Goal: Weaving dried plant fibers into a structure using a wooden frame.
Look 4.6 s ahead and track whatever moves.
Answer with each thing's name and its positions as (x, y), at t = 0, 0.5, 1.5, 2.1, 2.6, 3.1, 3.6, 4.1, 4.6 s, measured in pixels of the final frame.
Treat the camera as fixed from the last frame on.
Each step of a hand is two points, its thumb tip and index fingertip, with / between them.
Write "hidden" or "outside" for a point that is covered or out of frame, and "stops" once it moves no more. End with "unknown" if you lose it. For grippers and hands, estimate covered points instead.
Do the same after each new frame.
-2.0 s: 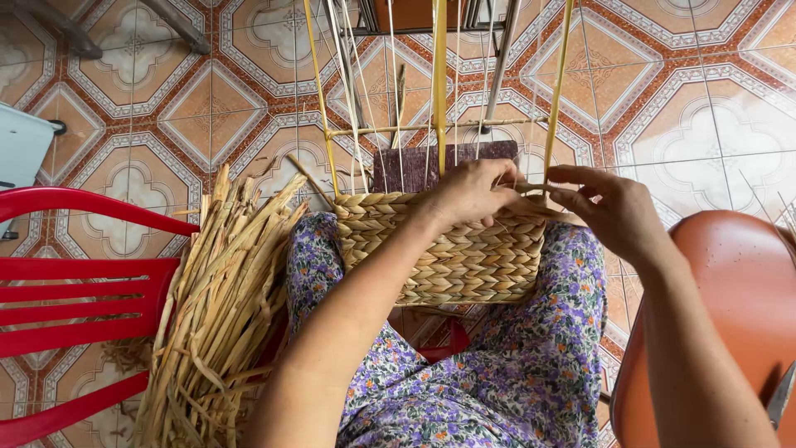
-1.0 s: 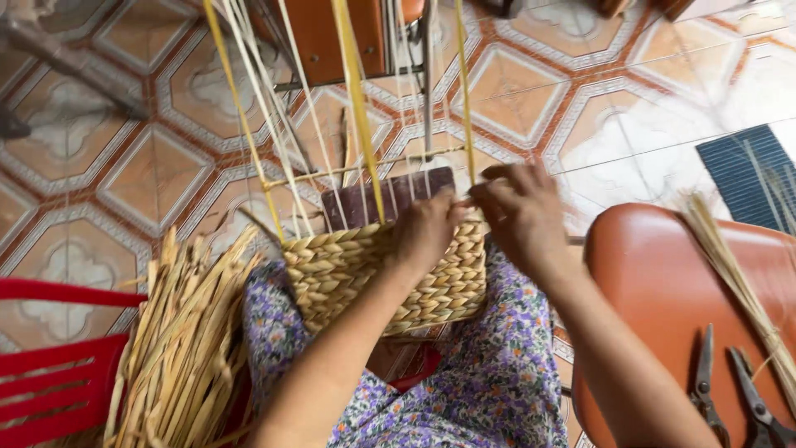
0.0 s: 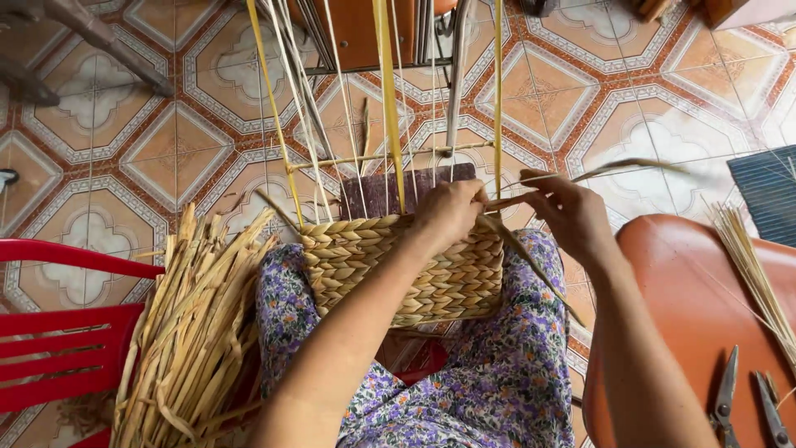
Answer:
short dried fiber strand: (535, 261) (535, 261) (484, 144) (599, 186) (501, 151) (491, 161) (478, 190) (444, 168) (485, 162)
brownish dried fiber strand: (597, 172) (514, 210) (533, 218) (533, 218) (513, 202) (569, 187) (579, 184) (446, 312) (446, 312)
left hand: (478, 204)/(480, 206) (465, 184)/(456, 179) (494, 190)/(495, 199) (520, 211)/(510, 183) (495, 183)/(491, 194) (515, 176)/(494, 171) (473, 242)/(485, 214) (460, 233)/(472, 227) (502, 197)/(495, 198)
right hand: (527, 198)/(524, 179) (533, 210)/(535, 200) (510, 175)/(501, 150) (579, 189)/(574, 191) (524, 202)/(519, 192) (513, 206)/(505, 185) (522, 205)/(519, 182) (493, 191)/(495, 184) (505, 183)/(502, 183)

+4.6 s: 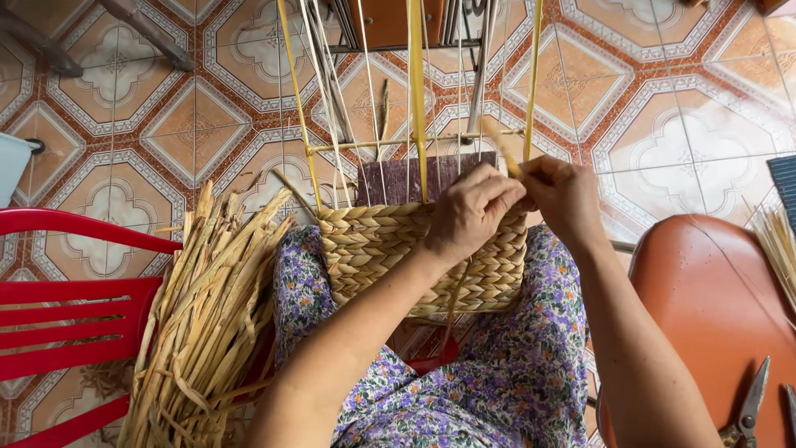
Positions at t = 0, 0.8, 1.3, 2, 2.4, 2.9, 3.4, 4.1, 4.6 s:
woven fiber basket on a strung frame: (423, 259) (426, 256) (422, 261) (421, 262) (435, 261) (426, 260) (428, 241) (423, 281) (434, 269)
short dried fiber strand: (504, 152) (436, 194) hidden hidden (462, 226) (452, 226) (472, 233) (459, 283) (468, 252)
brownish dried fiber strand: (455, 296) (504, 193) (472, 123) (414, 157) (436, 208) (391, 231) (398, 215) (416, 263) (407, 260)
left hand: (519, 188)/(512, 189) (475, 197)/(475, 195) (468, 182)/(480, 181) (488, 199)/(483, 180) (419, 212)/(407, 218) (451, 349)/(449, 349) (444, 373)/(442, 368) (445, 354)/(448, 351) (344, 232)/(339, 218)
right hand: (523, 175)/(519, 174) (537, 161)/(534, 164) (497, 187)/(499, 179) (497, 191)/(490, 191) (503, 185)/(507, 183) (491, 183)/(492, 178) (524, 174)/(526, 168) (511, 240)/(513, 231) (509, 208)/(507, 199)

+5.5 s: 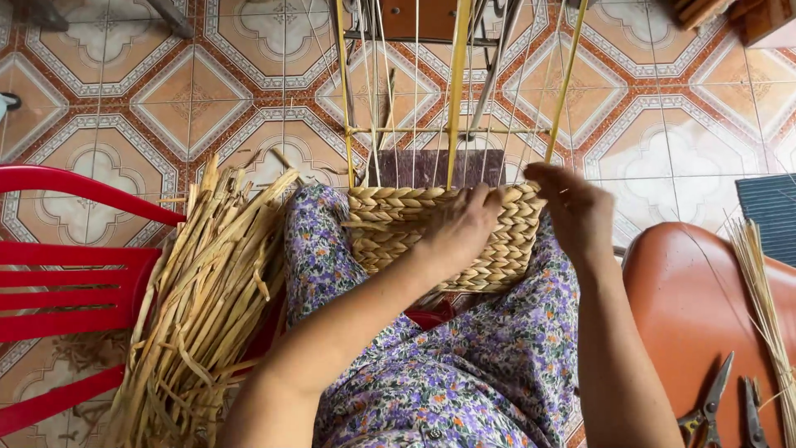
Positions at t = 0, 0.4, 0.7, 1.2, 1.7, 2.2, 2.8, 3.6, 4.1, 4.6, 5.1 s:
short dried fiber strand: (510, 197) (485, 147) (517, 157) hidden hidden hidden hidden hidden hidden hidden hidden
brownish dried fiber strand: (392, 224) (419, 211) (439, 201) (473, 185) (420, 147) (479, 120) (463, 172) (442, 239) stops
left hand: (484, 211)/(495, 187) (510, 192)/(490, 185) (508, 171)/(503, 169) (493, 220)/(489, 173) (498, 183)/(479, 160) (499, 155)/(494, 169) (469, 206)/(459, 182) (482, 166)/(479, 171) (448, 174)/(437, 176) (265, 203)/(260, 195) (238, 235)/(234, 229)
right hand: (551, 173)/(543, 164) (505, 186)/(510, 171) (516, 178)/(519, 174) (502, 170)/(504, 169) (485, 188)/(482, 178) (491, 168)/(490, 171) (488, 169)/(491, 169) (494, 170)/(495, 164) (478, 171)/(479, 168) (525, 189)/(520, 185) (515, 195)/(510, 193)

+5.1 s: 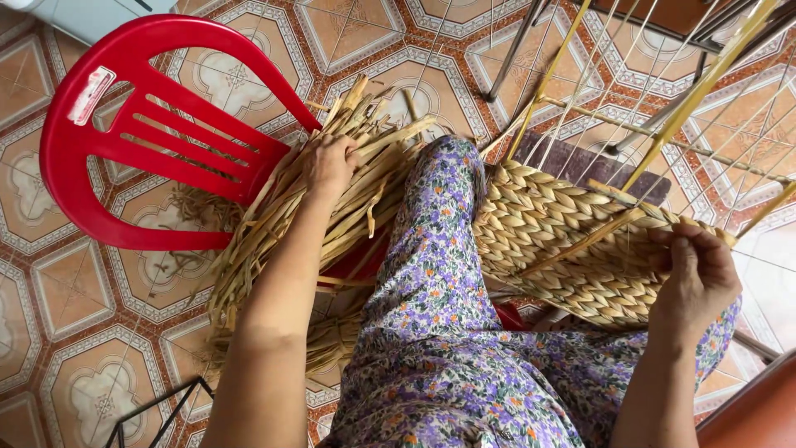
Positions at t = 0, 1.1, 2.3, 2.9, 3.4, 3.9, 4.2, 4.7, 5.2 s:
woven fiber basket on a strung frame: (578, 246) (621, 239) (594, 251) (596, 252) (583, 251) (584, 250) (589, 253) (583, 251) (594, 253)
brownish dried fiber strand: (582, 243) (582, 243) (582, 243) (607, 205) (670, 124) (665, 144) (573, 181) hidden hidden
long dried fiber strand: (348, 156) (495, 154) (453, 196) (415, 202) (393, 246) (525, 248) (524, 248) (519, 186) (563, 95)
left hand: (354, 156)/(353, 150) (680, 241)/(713, 203) (625, 201)/(624, 194) (615, 186)/(609, 180) (617, 171)/(626, 171) (644, 166)/(619, 147) (553, 153)/(547, 166) (596, 186)/(595, 181) (614, 182)/(605, 174)
right hand: (684, 235)/(678, 230) (696, 215)/(692, 229) (659, 212)/(669, 209) (637, 207)/(651, 181) (646, 181)/(649, 178) (637, 179)/(643, 166) (646, 189)/(646, 169) (656, 192)/(650, 177) (621, 181)/(628, 180)

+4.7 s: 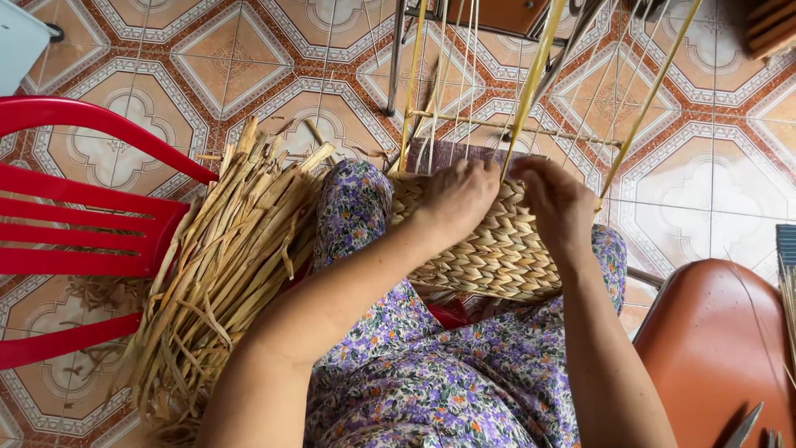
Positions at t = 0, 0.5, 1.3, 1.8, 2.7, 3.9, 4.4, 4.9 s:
woven fiber basket on a strung frame: (485, 239) (491, 239) (518, 177) (490, 236) (491, 232) (494, 229) (491, 226) (486, 222)
long dried fiber strand: (417, 193) (428, 106) (361, 159) (352, 184) (331, 223) (376, 215) stops
long pale dried fiber strand: hidden hidden hidden hidden hidden (260, 174) (200, 176) (68, 178)
left hand: (482, 179)/(480, 175) (488, 174)/(481, 168) (461, 112)/(446, 89) (463, 189)/(460, 185) (459, 167)/(446, 144) (292, 154)/(289, 162) unknown
right hand: (525, 174)/(517, 163) (498, 170)/(503, 169) (525, 100)/(522, 90) (520, 166)/(513, 160) (467, 164)/(467, 162) (505, 181)/(498, 171) (512, 174)/(502, 168) (509, 171)/(499, 166)

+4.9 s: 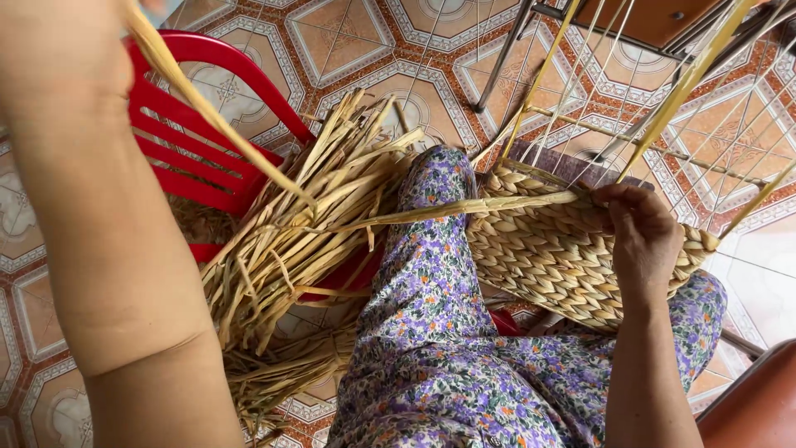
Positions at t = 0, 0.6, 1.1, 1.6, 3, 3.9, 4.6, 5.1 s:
woven fiber basket on a strung frame: (575, 246) (576, 244) (568, 250) (570, 265) (574, 261) (574, 264) (573, 261) (573, 258)
long dried fiber strand: (454, 209) (456, 207) (448, 214) (508, 212) (408, 216) (495, 193) (518, 210) (468, 226)
long pale dried fiber strand: (211, 115) (128, 157) (134, 228) (371, 162) (392, 196) (406, 145) (510, 115) (391, 186)
left hand: outside (249, 90)/(249, 86) (370, 56)/(359, 40) (576, 165)/(574, 160) (532, 206)/(545, 192) (534, 152)/(529, 155) (569, 146)/(581, 161) (501, 178)/(486, 175)
right hand: (616, 199)/(606, 192) (611, 195)/(602, 187) (607, 198)/(598, 187) (588, 190)/(592, 176) (601, 176)/(604, 177) (560, 187)/(564, 183) (569, 180)/(565, 179) (557, 178)/(560, 174)

